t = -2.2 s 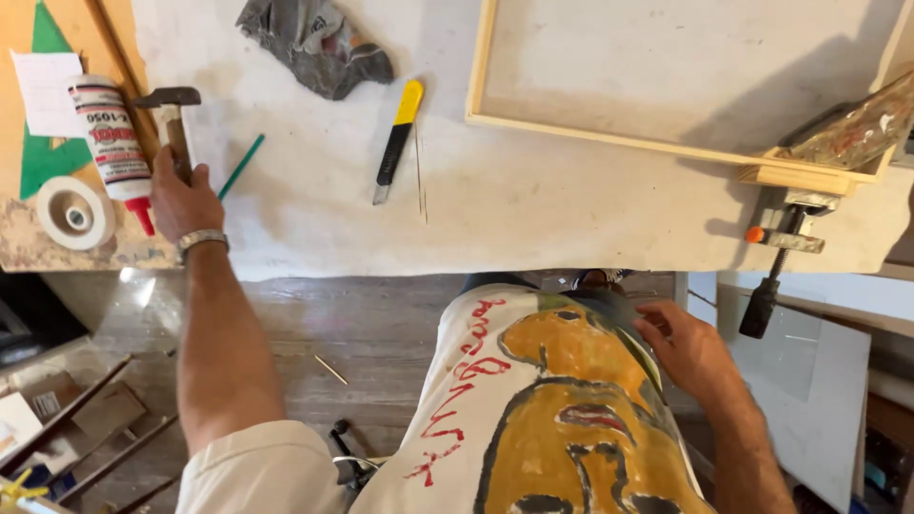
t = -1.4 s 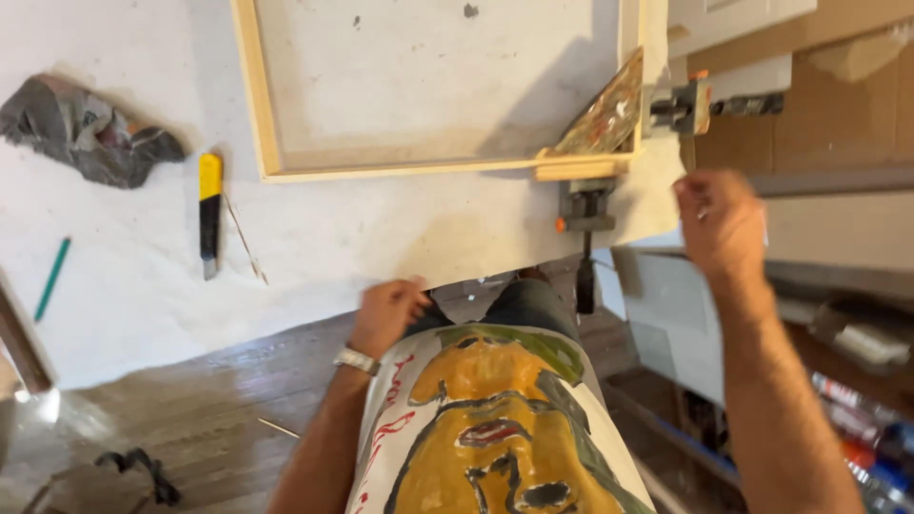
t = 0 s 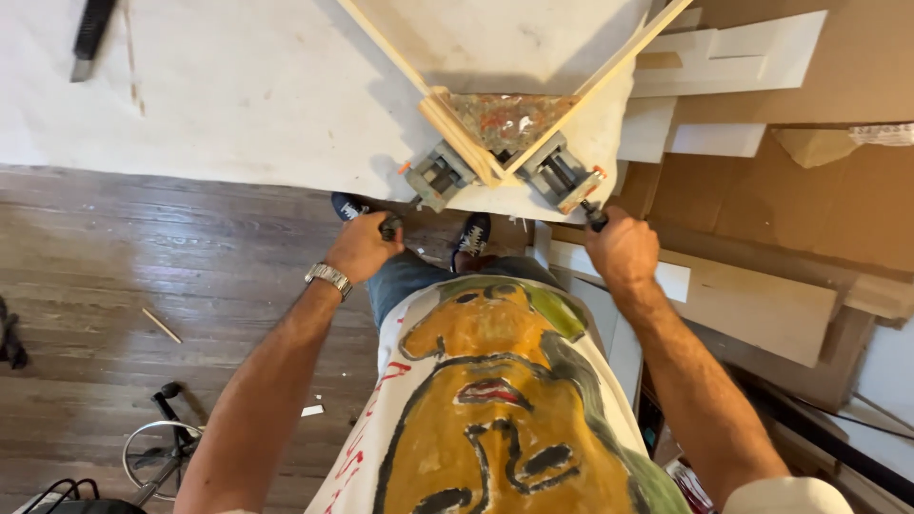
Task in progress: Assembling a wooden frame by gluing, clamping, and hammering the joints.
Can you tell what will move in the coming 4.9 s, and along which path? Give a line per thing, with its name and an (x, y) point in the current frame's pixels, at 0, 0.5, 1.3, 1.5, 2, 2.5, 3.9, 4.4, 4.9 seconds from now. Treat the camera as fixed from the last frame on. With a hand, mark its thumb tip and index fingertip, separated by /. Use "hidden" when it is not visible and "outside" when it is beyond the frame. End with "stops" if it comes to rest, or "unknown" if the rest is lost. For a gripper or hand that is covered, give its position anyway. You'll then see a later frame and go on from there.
rectangular wooden frame: (507, 50) (507, 50) (507, 50) (507, 50) (507, 50) (496, 35) (496, 49) (496, 52) (477, 18)
gray metal corner clamp: (503, 168) (502, 163) (497, 164) (497, 165) (499, 163) (490, 159) (494, 147) stops
paint-stained trapezoid block: (506, 119) (506, 119) (506, 119) (506, 119) (506, 119) (495, 117) (501, 45) stops
left hand: (403, 245)/(397, 235) (382, 265)/(369, 231) (356, 242)/(364, 252) (336, 230)/(372, 265) (470, 196)/(423, 142) (461, 189)/(424, 143) (466, 165)/(431, 127) (444, 148)/(447, 102) unknown
right hand: (587, 228)/(601, 228) (636, 216)/(599, 239) (631, 224)/(607, 234) (607, 240)/(612, 230) (515, 189)/(561, 134) (497, 168)/(545, 90) (573, 103)/(560, 99) (599, 72)/(589, 61) unknown

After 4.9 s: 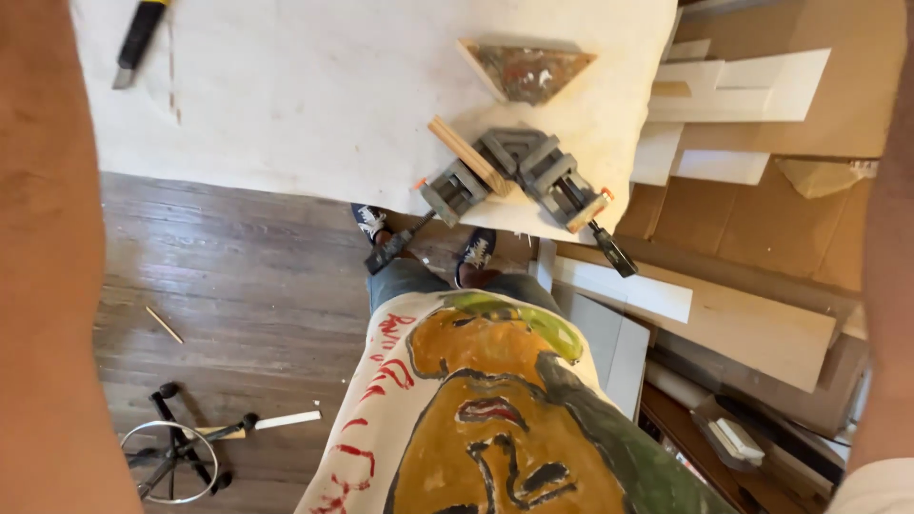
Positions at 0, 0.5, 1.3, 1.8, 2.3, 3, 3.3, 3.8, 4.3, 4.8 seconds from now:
rectangular wooden frame: (513, 46) outside (314, 8) (308, 3) (305, 5) (291, 13) (313, 26) (310, 18) stops
gray metal corner clamp: (517, 167) (517, 167) (517, 167) (517, 167) (517, 167) (526, 174) (525, 170) (533, 177) (593, 24) (574, 183)
small light wooden block: (467, 154) (467, 154) (467, 154) (470, 151) (578, 195) (550, 271) (562, 272) (585, 277) (744, 73) (649, 263)

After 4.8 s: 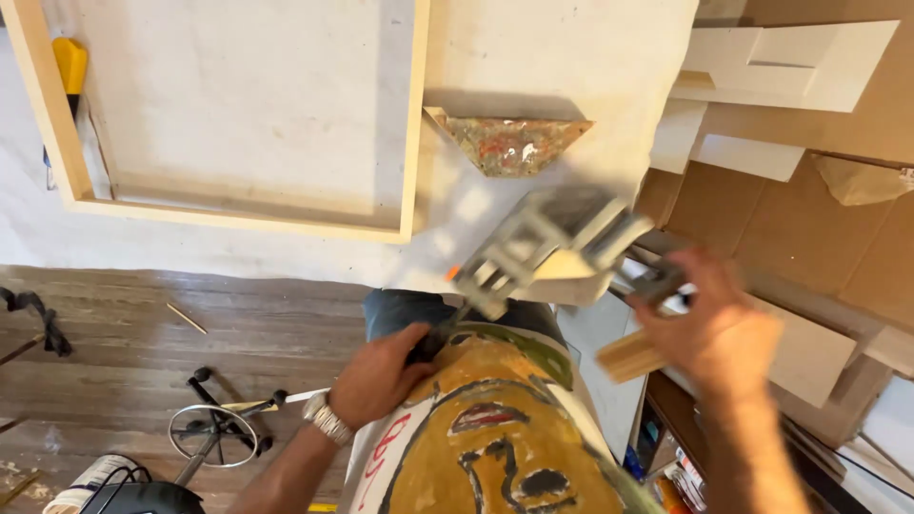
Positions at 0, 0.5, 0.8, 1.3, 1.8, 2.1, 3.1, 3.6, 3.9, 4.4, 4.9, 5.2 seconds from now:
gray metal corner clamp: (560, 240) (534, 201) (553, 205) (553, 205) (553, 205) (553, 205) (535, 202) stops
small light wooden block: (636, 354) (617, 281) (471, 326) (263, 256) outside stops
yellow and black utility knife: (67, 100) (67, 100) (67, 100) (47, 68) (20, 177) (353, 257) (570, 318) (563, 305) (555, 301) (549, 300) (534, 316) (539, 319)
left hand: (432, 367)/(430, 338) (356, 305)/(356, 305) (39, 202)/outside (52, 117)/(20, 85) (3, 233)/(0, 192) (195, 254)/(210, 234) (459, 286)/(502, 250) stops
right hand: (641, 295)/(671, 256) (619, 235)/(648, 225) (459, 295)/(471, 322) (179, 268)/(205, 267) (41, 279)/(52, 230) (287, 269)/(299, 259) (552, 268)/(564, 274) (556, 249)/(567, 249) (553, 245)/(561, 244) (545, 244)/(554, 242) (527, 259)/(536, 259) (527, 265)/(536, 261)

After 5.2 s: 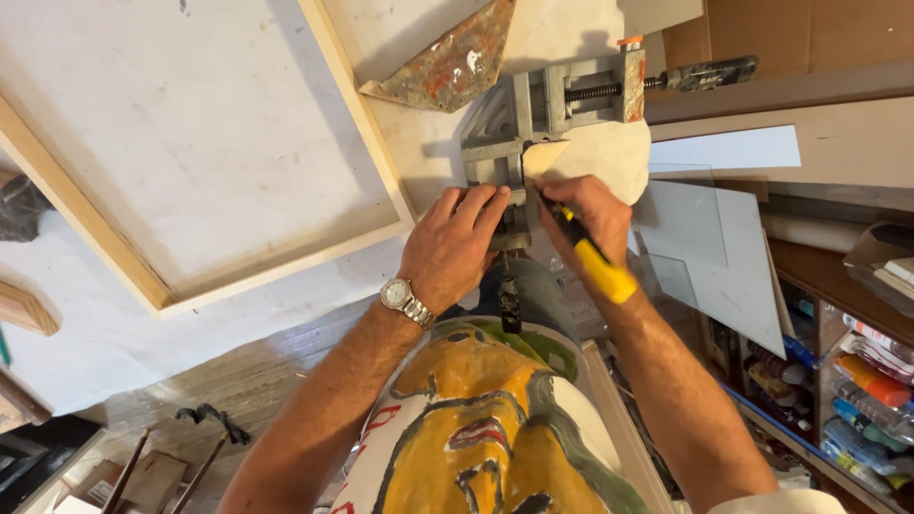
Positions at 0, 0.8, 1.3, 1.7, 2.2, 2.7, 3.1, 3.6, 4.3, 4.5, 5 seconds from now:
rectangular wooden frame: (179, 121) (179, 121) (179, 121) (179, 121) (179, 121) (179, 121) (179, 121) (179, 121) (185, 134) (190, 142) (202, 158)
gray metal corner clamp: (528, 126) (535, 133) (535, 133) (535, 133) (535, 133) (528, 140) (545, 120) (549, 103) outside outside outside
paint-stained trapezoid block: (448, 66) (448, 66) (448, 66) (448, 66) (448, 66) (454, 74) (468, 40) (510, 102) outside outside hidden
yellow and black utility knife: (586, 247) (589, 271) (425, 219) (167, 315) outside stops
left hand: (486, 246)/(504, 191) (489, 271)/(473, 261) (137, 374)/(161, 398) (131, 470)/(176, 472) (151, 372)/(178, 372) (412, 168)/(386, 102) (462, 113)/(431, 32) (518, 170)/(476, 99) (397, 218)/(383, 238) (365, 243)/(343, 242) (328, 269)/(321, 256)
right hand: (538, 199)/(545, 190) (515, 272)/(520, 266) (330, 349)/(333, 337) (102, 431)/(128, 396) (308, 346)/(326, 331) (498, 283)/(494, 276) (558, 256)/(550, 272) (531, 257)/(523, 262) (520, 121)/(531, 128) (490, 5)/(508, 29) outside

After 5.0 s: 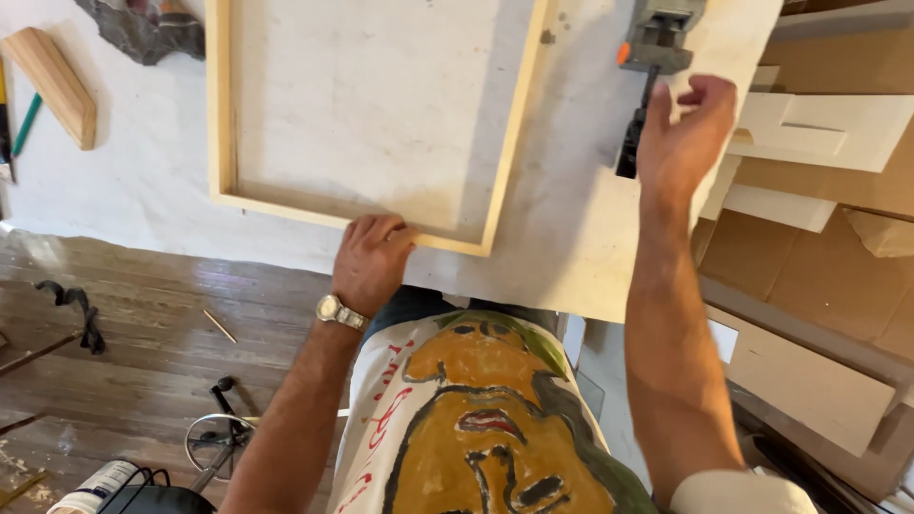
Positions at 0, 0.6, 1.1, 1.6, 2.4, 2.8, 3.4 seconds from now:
rectangular wooden frame: (364, 100) (394, 116) (385, 136) (394, 150) (384, 165) (396, 166) (414, 155)
left hand: (410, 245)/(417, 233) (396, 274)/(396, 272) (253, 129)/(206, 93) (254, 182)/(238, 163) (245, 256)/(246, 205) (242, 252)/(245, 203) (55, 41)/(15, 12)
right hand: (665, 83)/(690, 81) (577, 37)/(588, 57) (470, 250)/(490, 243) (497, 256)/(499, 250) (494, 292)/(510, 290) (509, 289)/(515, 291) (485, 307)/(454, 344)

